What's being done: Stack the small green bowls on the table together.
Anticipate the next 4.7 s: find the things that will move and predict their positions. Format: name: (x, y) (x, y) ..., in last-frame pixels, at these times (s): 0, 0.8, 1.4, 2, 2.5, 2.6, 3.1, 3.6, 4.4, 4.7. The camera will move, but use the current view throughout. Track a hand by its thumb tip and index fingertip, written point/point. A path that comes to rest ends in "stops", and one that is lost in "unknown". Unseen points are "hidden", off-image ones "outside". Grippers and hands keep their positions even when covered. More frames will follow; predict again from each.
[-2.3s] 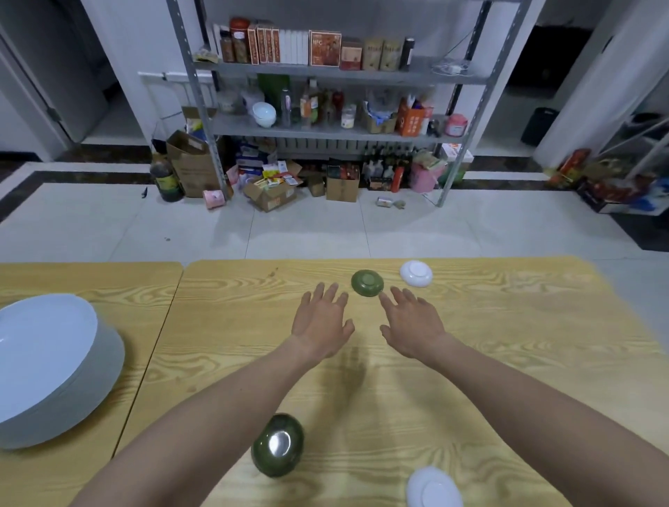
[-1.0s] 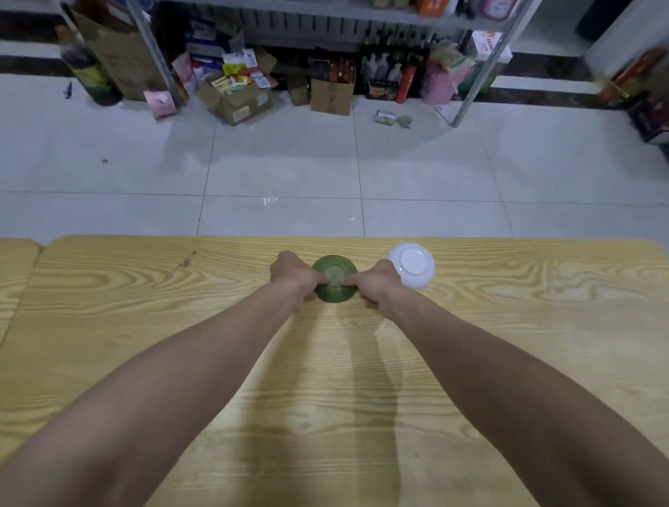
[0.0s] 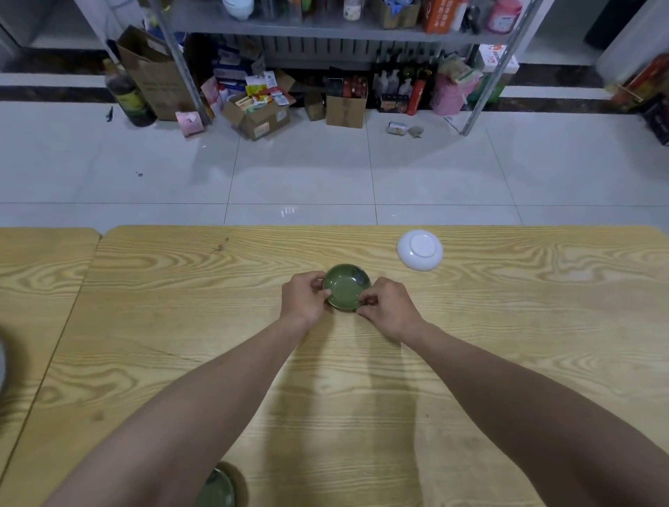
small green bowl: hidden hidden outside outside outside outside outside outside (128, 496) (263, 496)
left hand: (327, 295)/(328, 279) (237, 355)/(226, 314) outside outside outside outside outside outside outside/(38, 451) outside/(157, 447)
right hand: (360, 309)/(358, 299) (283, 372)/(293, 311) outside/(45, 504) outside outside outside outside outside outside/(161, 501) outside

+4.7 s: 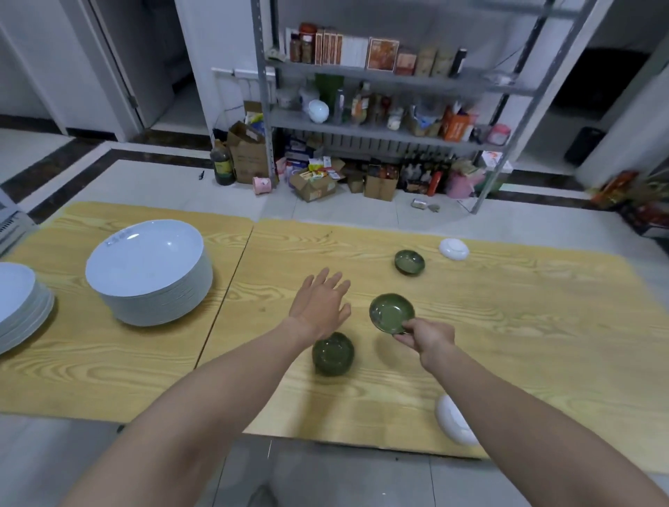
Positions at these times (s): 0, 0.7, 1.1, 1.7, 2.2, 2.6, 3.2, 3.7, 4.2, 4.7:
small green bowl: (409, 262) (409, 262) (409, 262) (408, 264) (407, 268) (405, 269) (373, 318) (334, 349) (330, 351) (338, 369)
small green bowl: (392, 313) (457, 295) (450, 272) (442, 268) (444, 263) (451, 262) (434, 311) (390, 330) (359, 343) (339, 345)
left hand: (350, 302)/(347, 276) (413, 290)/(408, 269) (414, 271)/(409, 257) (403, 268)/(391, 255) (399, 269)/(394, 259) (396, 272)/(389, 259) (363, 324)/(351, 309) (324, 355)/(312, 340) (323, 352)/(316, 342) (315, 353)/(315, 344)
right hand: (401, 329)/(405, 324) (464, 312)/(468, 310) (456, 289)/(460, 286) (447, 281)/(448, 280) (448, 275)/(450, 277) (456, 277)/(456, 277) (440, 328)/(440, 323) (399, 348)/(402, 341) (369, 356)/(373, 351) (351, 356)/(355, 354)

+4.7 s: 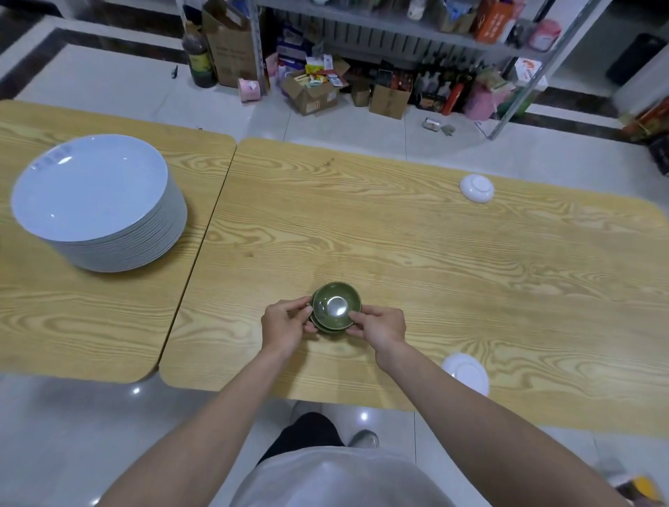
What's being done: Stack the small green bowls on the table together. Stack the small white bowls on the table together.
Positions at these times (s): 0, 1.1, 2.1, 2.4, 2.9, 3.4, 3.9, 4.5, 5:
small white bowl: (477, 188) (477, 188) (477, 188) (477, 188) (477, 188) (480, 187) (468, 192) (481, 195) (479, 228)
left hand: (309, 311)/(309, 300) (355, 303)/(349, 280) (551, 252)/(544, 217) (541, 226)/(534, 195) (527, 196)/(513, 174) (485, 180)/(481, 185) (483, 184)/(464, 186) (470, 188)/(473, 183) (465, 224)/(467, 216)
right hand: (349, 316)/(354, 312) (390, 315)/(389, 281) (581, 263)/(596, 222) (574, 238)/(587, 201) (546, 210)/(549, 182) (508, 187)/(510, 193) (482, 187)/(488, 198) (490, 209)/(502, 201) (498, 244)/(490, 236)

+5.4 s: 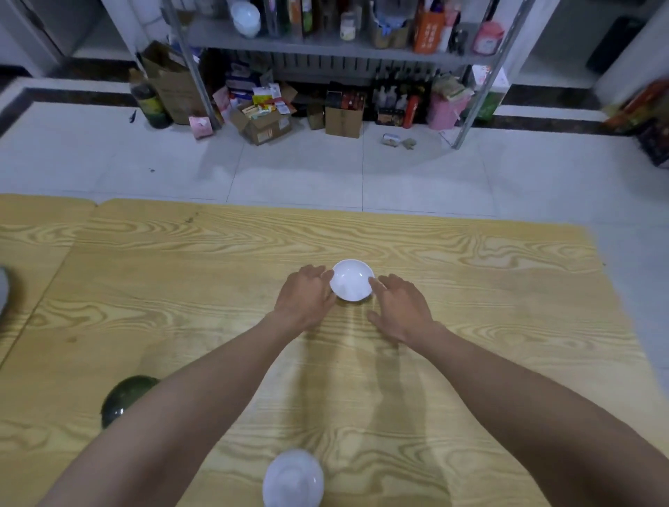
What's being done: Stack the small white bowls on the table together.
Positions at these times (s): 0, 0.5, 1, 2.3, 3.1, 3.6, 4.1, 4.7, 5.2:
small white bowl: (293, 480) (293, 480) (293, 480) (302, 442) (311, 453) (340, 428) (374, 374) (400, 310) (402, 288)
left hand: (332, 292)/(331, 272) (311, 375)/(306, 331) (286, 471)/(272, 430) (274, 470)/(275, 444) (282, 459)/(280, 414) (287, 417)/(287, 370) (301, 369)/(304, 323) (333, 300)/(322, 273) (334, 298)/(330, 274)
right hand: (368, 308)/(371, 275) (332, 400)/(347, 340) outside/(335, 438) (299, 483)/(318, 466) (332, 475)/(337, 456) (371, 456)/(367, 437) (402, 408)/(405, 388) (422, 333)/(423, 319) (421, 307)/(424, 296)

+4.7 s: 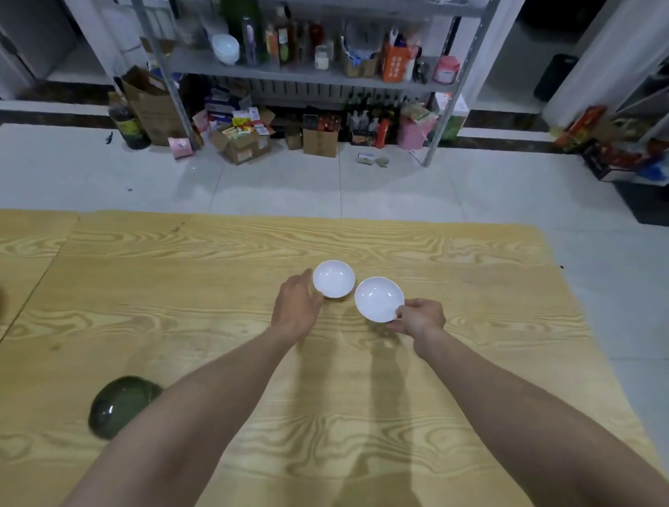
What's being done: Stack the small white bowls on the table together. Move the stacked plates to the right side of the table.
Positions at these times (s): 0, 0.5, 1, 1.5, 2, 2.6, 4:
small white bowl: (333, 278) (334, 279) (316, 309) (265, 410) (259, 444) hidden hidden
small white bowl: (379, 299) (381, 282) (355, 298) (291, 400) (271, 424) stops
left hand: (319, 293)/(308, 271) (319, 296)/(315, 274) (293, 324)/(297, 300) (252, 423)/(254, 395) (249, 451)/(245, 421) (236, 452)/(246, 420) (65, 406)/(23, 342)
right hand: (400, 318)/(400, 307) (398, 298)/(400, 288) (378, 317)/(379, 305) (316, 425)/(314, 408) (298, 445)/(294, 428) (291, 446)/(290, 427) (122, 385)/(115, 310)

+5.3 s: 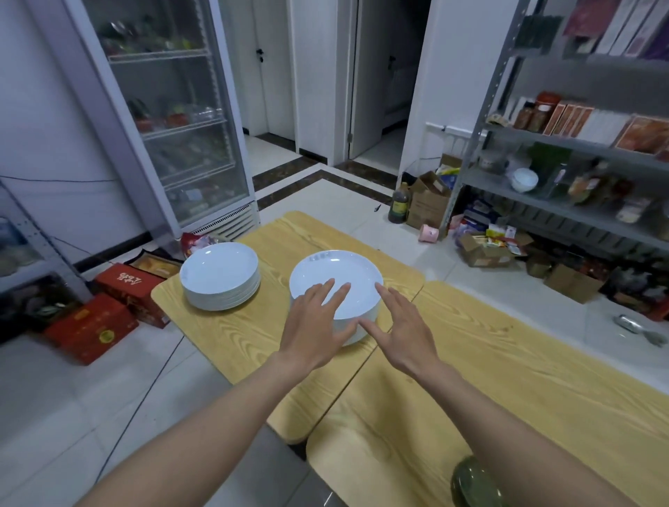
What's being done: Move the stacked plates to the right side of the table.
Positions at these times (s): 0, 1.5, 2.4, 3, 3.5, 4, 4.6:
tall stack of white plates: (336, 291) (346, 304) (458, 347) outside outside outside outside
left hand: (357, 316)/(345, 283) (302, 291)/(305, 266) (392, 315)/(412, 276) outside outside outside outside
right hand: (359, 316)/(375, 280) (354, 304)/(366, 289) (491, 385)/(523, 343) outside unknown

